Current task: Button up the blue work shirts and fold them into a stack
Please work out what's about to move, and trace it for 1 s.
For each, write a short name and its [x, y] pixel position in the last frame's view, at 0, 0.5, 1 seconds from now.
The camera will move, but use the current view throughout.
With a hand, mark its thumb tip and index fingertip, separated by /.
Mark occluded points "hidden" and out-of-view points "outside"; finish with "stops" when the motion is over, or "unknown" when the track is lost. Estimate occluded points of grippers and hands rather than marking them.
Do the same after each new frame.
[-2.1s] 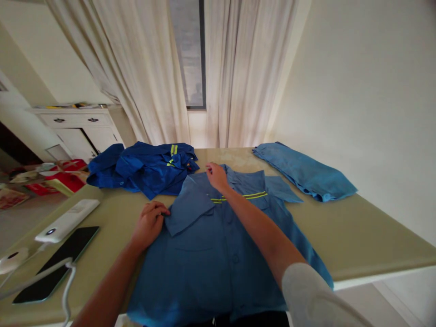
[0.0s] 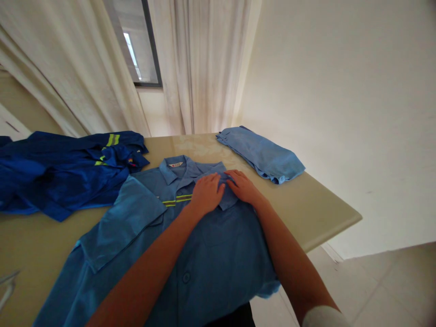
light blue work shirt with thin yellow stripes: [191, 241] [178, 231] [184, 242]
left hand: [221, 185]/[219, 177] outside/[230, 278] outside
right hand: [227, 181]/[223, 173] [229, 181]/[228, 171] [296, 280]/[298, 267]

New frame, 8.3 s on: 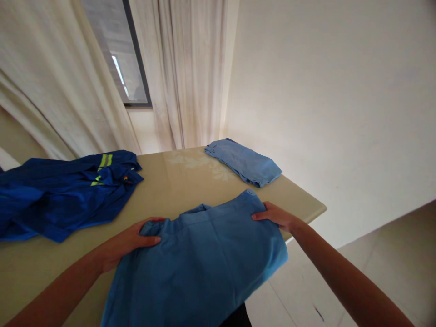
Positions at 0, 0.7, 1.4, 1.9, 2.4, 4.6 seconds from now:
light blue work shirt with thin yellow stripes: [201, 259] [275, 165] [237, 157] stops
dark blue work shirt with reflective band: [65, 200] [65, 200] [65, 200] [67, 191] [63, 203] [180, 182]
left hand: [162, 236]/[168, 222] [271, 207]/[260, 188] [259, 221]/[267, 220] [106, 203]/[100, 198] [178, 230]/[183, 237] [87, 186]/[89, 179]
right hand: [254, 220]/[249, 216] [276, 112]/[281, 117] [237, 170]/[240, 165] [239, 188]/[239, 185] [197, 206]/[196, 187] [257, 184]/[256, 186]

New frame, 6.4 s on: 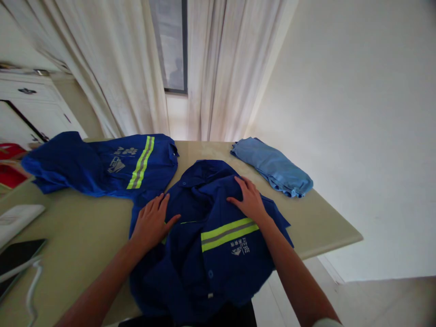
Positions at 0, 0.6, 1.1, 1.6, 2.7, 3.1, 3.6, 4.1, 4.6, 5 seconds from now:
dark blue work shirt with reflective band: [208, 238] [206, 229] [202, 234] [201, 254] [209, 227] [170, 232] [177, 231] [171, 235] [181, 231] [188, 233]
left hand: [176, 213]/[169, 198] [160, 181]/[158, 174] [193, 280]/[192, 238] [161, 296]/[199, 276] [164, 201]/[162, 195] [146, 183]/[147, 177] [176, 205]/[174, 194] [176, 204]/[175, 194] [164, 198]/[166, 191] [170, 202]/[168, 193]
right hand: [232, 196]/[236, 187] [257, 215]/[259, 217] [249, 237]/[249, 238] [222, 210]/[220, 193] [244, 241]/[242, 229] [233, 208]/[231, 200] [204, 170]/[207, 160] unknown

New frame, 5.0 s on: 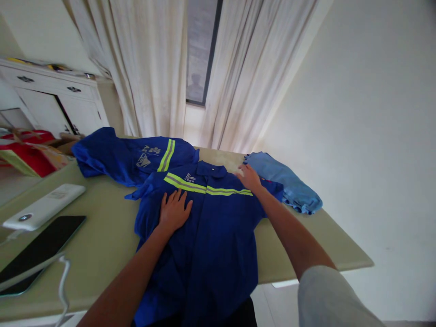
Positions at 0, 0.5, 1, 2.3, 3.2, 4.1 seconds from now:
dark blue work shirt with reflective band: [202, 232] [210, 226] [217, 210] [214, 229] [218, 262] [211, 235]
left hand: [190, 200]/[187, 192] [204, 194]/[202, 186] [192, 261]/[195, 250] [172, 284]/[172, 245] outside [215, 191]/[215, 186]
right hand: [236, 174]/[239, 169] [231, 214]/[232, 199] [233, 191]/[233, 183] outside/[238, 278] [279, 304]/[273, 285] [219, 195]/[218, 195]

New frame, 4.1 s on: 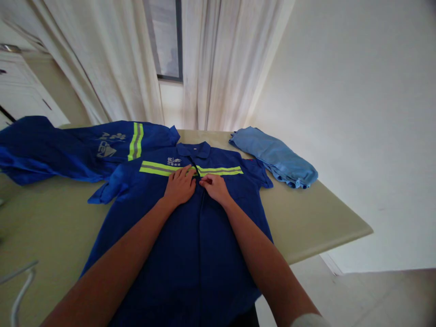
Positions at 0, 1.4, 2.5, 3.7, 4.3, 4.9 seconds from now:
dark blue work shirt with reflective band: [194, 227] [196, 214] stops
left hand: [195, 177]/[196, 171] [195, 167]/[196, 169] [196, 165]/[197, 168] [193, 167]/[197, 168] [194, 164]/[197, 163] [197, 163]/[194, 171]
right hand: [201, 181]/[201, 181] [202, 166]/[201, 167] [202, 168]/[202, 168] [198, 170]/[198, 169] [202, 169]/[203, 167] [201, 184]/[202, 184]

